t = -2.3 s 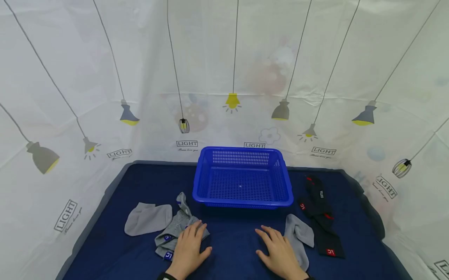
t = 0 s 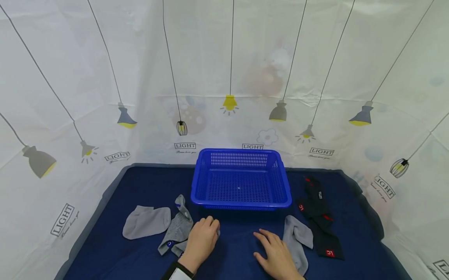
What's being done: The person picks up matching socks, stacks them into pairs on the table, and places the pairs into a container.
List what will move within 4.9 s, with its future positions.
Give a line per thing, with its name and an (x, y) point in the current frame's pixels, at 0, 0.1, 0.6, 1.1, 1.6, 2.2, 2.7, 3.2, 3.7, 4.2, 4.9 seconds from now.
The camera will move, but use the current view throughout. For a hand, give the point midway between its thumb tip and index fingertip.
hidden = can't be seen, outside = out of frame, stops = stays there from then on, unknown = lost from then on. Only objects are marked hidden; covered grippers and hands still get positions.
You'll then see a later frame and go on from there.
gray sock with blue logo: (191, 245) (194, 246) (209, 246) (221, 245) (225, 245) (226, 247) (234, 246) (227, 248) (226, 247) (228, 247) (236, 234)
left hand: (217, 225) (221, 227) (239, 231) (253, 234) (257, 236) (249, 234) (225, 236) (218, 239) (216, 243) (214, 240) (212, 225)
right hand: (253, 238) (253, 238) (258, 237) (261, 237) (263, 237) (261, 236) (247, 238) (235, 241) (233, 245) (241, 238) (258, 222)

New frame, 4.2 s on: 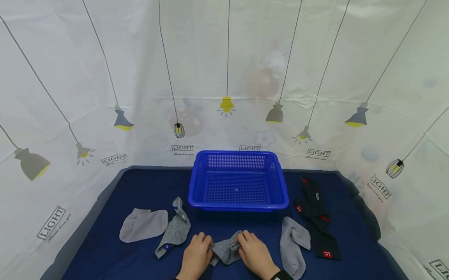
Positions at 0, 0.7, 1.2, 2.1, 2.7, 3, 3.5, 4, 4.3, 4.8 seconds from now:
gray sock with blue logo: (226, 249) (234, 236) (238, 246) (237, 248) (235, 250) (234, 251) (245, 244) stops
left hand: (211, 243) (209, 228) (215, 243) (219, 255) (216, 247) (213, 246) (208, 243) (205, 242) stops
right hand: (239, 240) (255, 223) (264, 229) (265, 225) (241, 224) (229, 228) (214, 239) (210, 245) (211, 247) (217, 245)

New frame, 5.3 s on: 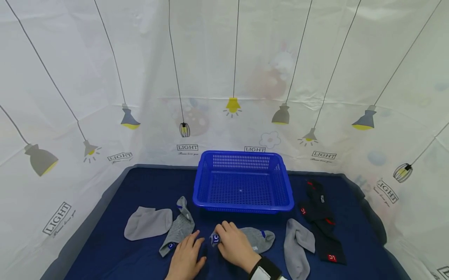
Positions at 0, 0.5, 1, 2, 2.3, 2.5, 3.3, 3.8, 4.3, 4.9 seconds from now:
gray sock with blue logo: (248, 239) (212, 228) (197, 222) (220, 241) (227, 244) (234, 248) (241, 244) (244, 243) stops
left hand: (207, 243) (205, 243) (202, 241) (205, 243) (208, 243) (209, 242) (218, 244) (218, 245) (218, 246) (222, 237)
right hand: (219, 233) (212, 224) (200, 215) (227, 222) (239, 224) (246, 225) (262, 228) (271, 228) (274, 229) (267, 228)

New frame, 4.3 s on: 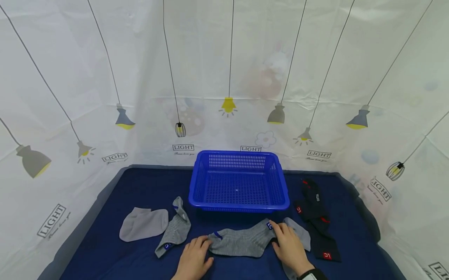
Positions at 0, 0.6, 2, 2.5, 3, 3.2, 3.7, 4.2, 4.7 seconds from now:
gray sock with blue logo: (241, 242) (241, 241) (240, 245) (236, 249) stops
left hand: (214, 245) (218, 237) (215, 239) (210, 241) (208, 236) (207, 234) (207, 232) (206, 231) (217, 236)
right hand: (269, 228) (263, 227) (263, 233) (259, 240) (259, 237) (258, 236) (257, 236) (257, 236) (250, 234)

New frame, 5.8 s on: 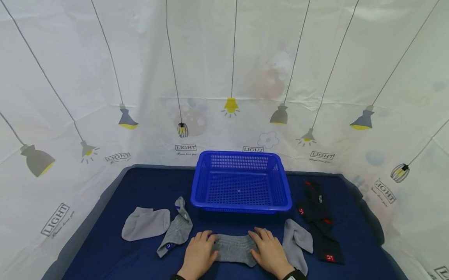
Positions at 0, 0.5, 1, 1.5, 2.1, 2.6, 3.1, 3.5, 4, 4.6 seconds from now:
gray sock with blue logo: (179, 228) (179, 228) (179, 221) (181, 221) (180, 220) (182, 222) (194, 225) (213, 229) (232, 230) (237, 238)
left hand: (218, 239) (199, 224) (195, 221) (192, 222) (186, 223) (186, 224) (196, 224) (212, 225) (231, 225) (242, 235)
right hand: (248, 236) (249, 237) (249, 239) (251, 240) (250, 240) (249, 239) (251, 238) (253, 237) (257, 236) (259, 237)

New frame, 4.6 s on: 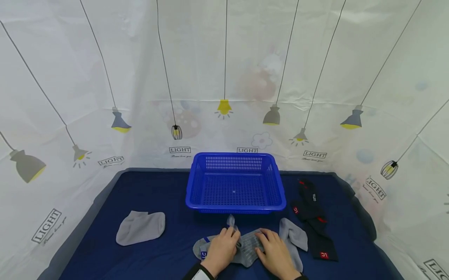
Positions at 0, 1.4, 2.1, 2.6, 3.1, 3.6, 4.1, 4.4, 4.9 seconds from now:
gray sock with blue logo: (232, 238) (225, 248) (222, 249) (221, 250) (221, 252) (224, 249) (227, 248) (228, 248) (231, 247)
left hand: (237, 235) (213, 247) (211, 250) (210, 251) (209, 251) (208, 249) (206, 244) (208, 241) (208, 240)
right hand: (255, 237) (238, 220) (229, 223) (226, 225) (228, 229) (238, 227) (253, 229) (256, 232) (264, 227)

